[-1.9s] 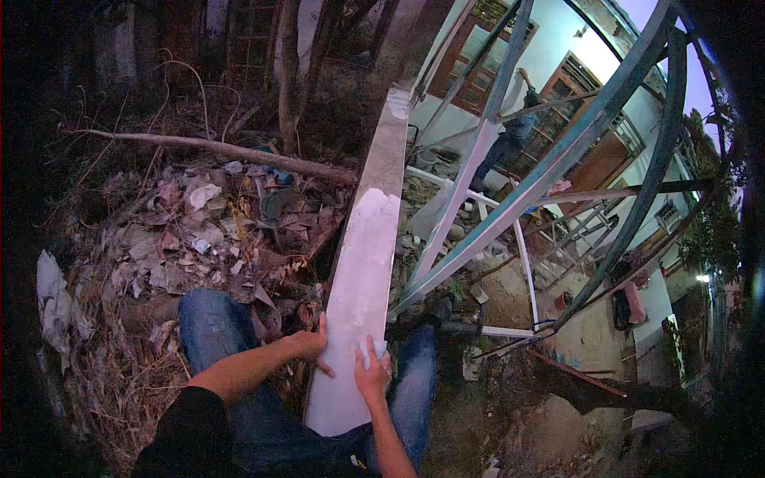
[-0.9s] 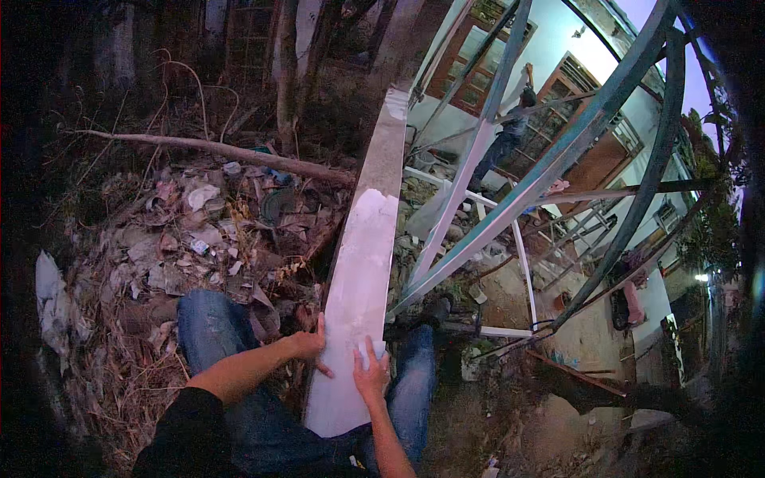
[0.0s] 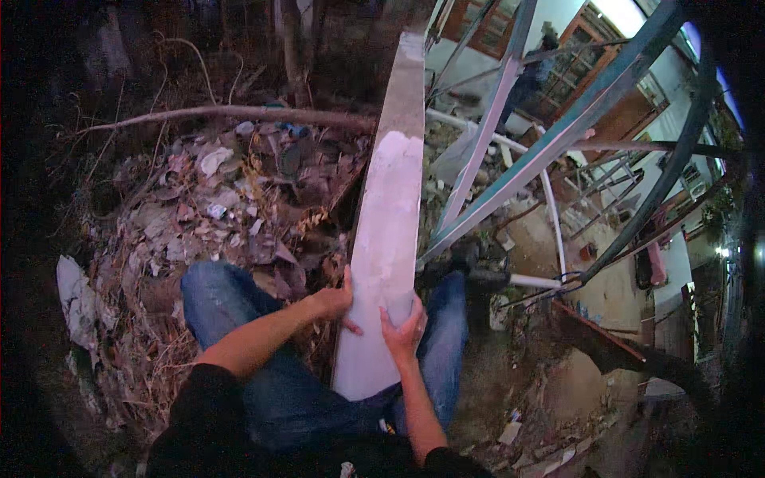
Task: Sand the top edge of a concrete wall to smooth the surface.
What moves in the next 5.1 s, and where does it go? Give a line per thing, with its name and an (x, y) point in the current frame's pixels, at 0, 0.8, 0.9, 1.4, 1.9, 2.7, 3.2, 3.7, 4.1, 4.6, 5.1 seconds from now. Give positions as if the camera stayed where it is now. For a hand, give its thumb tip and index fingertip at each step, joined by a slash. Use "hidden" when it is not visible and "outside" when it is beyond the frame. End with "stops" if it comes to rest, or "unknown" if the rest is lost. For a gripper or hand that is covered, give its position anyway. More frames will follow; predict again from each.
small piece of sandpaper: (403, 311) (394, 306) (391, 308) hidden hidden (382, 267) (381, 266) (380, 311) (381, 292) (396, 218) (387, 248)
left hand: (360, 335)/(342, 268) (371, 317)/(347, 262) (372, 302)/(347, 263) (368, 291)/(348, 264) stops
right hand: (384, 311)/(417, 294) (377, 314)/(394, 293) (378, 314)/(395, 294) (381, 311)/(395, 293) (382, 296)/(390, 277) (372, 271)/(375, 255) (372, 271)/(375, 252) (373, 322)/(374, 301) (373, 299)/(375, 280) (389, 222)/(388, 212) (378, 253)/(377, 238)

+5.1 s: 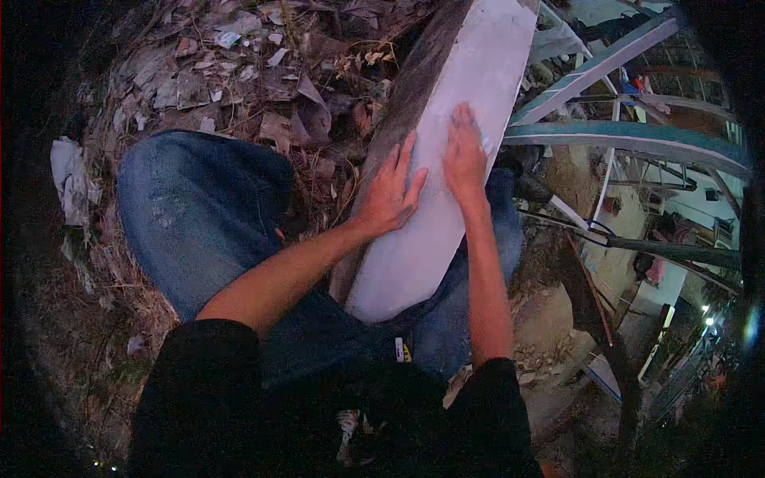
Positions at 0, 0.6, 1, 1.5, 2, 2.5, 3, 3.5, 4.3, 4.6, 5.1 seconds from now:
small piece of sandpaper: (469, 128) (469, 152) (491, 140) (457, 146) (523, 221) (399, 214) (444, 239) (440, 239) (464, 242) (449, 191) (487, 143)
left hand: (423, 173)/(410, 134) (424, 174)/(409, 133) (427, 175)/(411, 132) (424, 173)/(410, 131) (423, 171)/(411, 129) (412, 167)/(402, 134) (418, 166)/(397, 144) stops
right hand: (455, 129)/(459, 109) (446, 154)/(453, 126) (466, 141)/(470, 113) (458, 151)/(461, 128) (527, 222)/(528, 212) (384, 233)/(402, 208) (465, 244)/(457, 229) (463, 247)/(454, 230) (474, 246)/(473, 231) (442, 209)/(444, 178) (458, 154)/(460, 124)

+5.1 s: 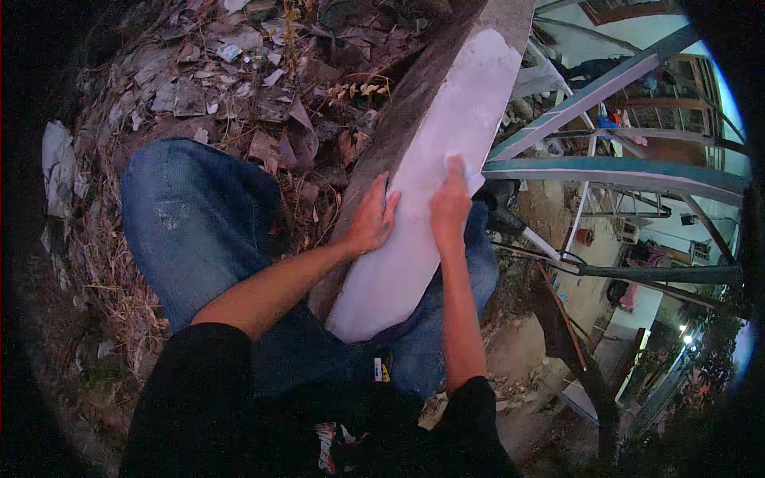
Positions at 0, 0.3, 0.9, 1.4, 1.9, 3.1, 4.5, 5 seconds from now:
small piece of sandpaper: (464, 176) (449, 174) (436, 173) (518, 240) (506, 241) (444, 242) (432, 181) (439, 178)
left hand: (395, 192)/(383, 173) (395, 193)/(382, 174) (395, 194)/(381, 173) (395, 188)/(385, 172) (394, 193)/(386, 173) (389, 192)/(378, 172) (397, 231)/(395, 193) (396, 233)/(393, 194)
right hand: (437, 186)/(441, 158) (443, 185)/(445, 157) (435, 187)/(437, 158) (521, 245)/(521, 244) (519, 249)/(515, 246) (441, 239)/(447, 238) (438, 191)/(433, 164) (440, 188)/(438, 162)

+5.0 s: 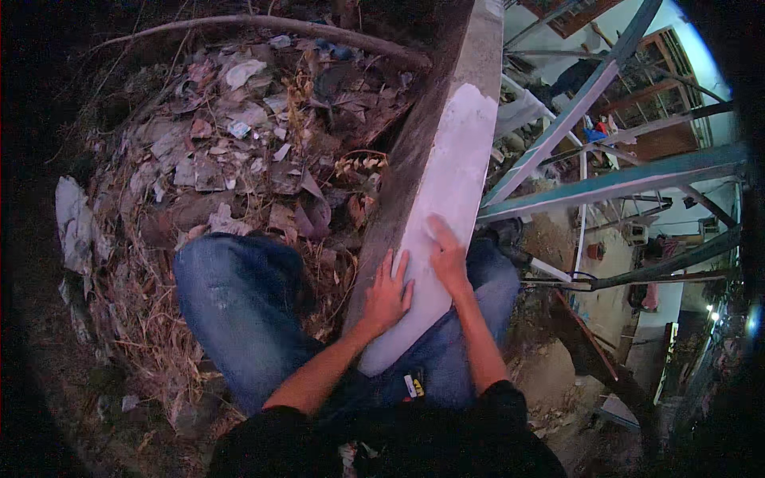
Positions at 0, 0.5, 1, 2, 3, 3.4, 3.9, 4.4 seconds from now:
small piece of sandpaper: (441, 232) (438, 272) (421, 262) (416, 281) (418, 260) (415, 269) stops
left hand: (411, 284)/(404, 252) (399, 275)/(404, 251) (386, 288)/(378, 291) (387, 283)/(379, 283) stops
right hand: (443, 240)/(438, 218) (435, 280)/(428, 261) (412, 274)/(404, 255) (404, 284)/(404, 262) (407, 270)/(406, 249) stops

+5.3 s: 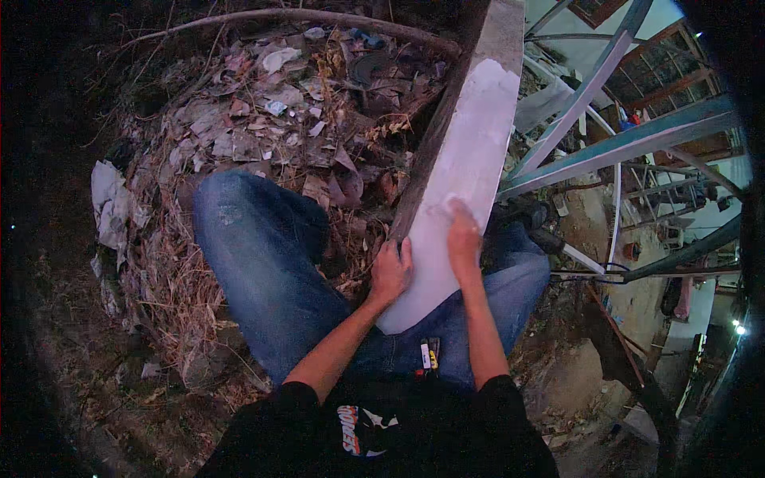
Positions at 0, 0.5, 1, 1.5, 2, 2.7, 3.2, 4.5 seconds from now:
small piece of sandpaper: (461, 215) (441, 228) (475, 221) (466, 223) (457, 216) (460, 218) (506, 217) (519, 228)
left hand: (406, 241)/(397, 243) (406, 240)/(398, 243) (405, 240)/(398, 245) (400, 246)/(393, 246) (402, 235)/(395, 239) (401, 235)/(394, 239) (435, 257)/(430, 228) unknown
right hand: (443, 225)/(445, 205) (441, 235)/(431, 218) (460, 225)/(461, 208) (447, 231)/(453, 205) (446, 227)/(456, 205) (447, 226)/(458, 206) (496, 216)/(501, 207) (523, 223)/(520, 218)

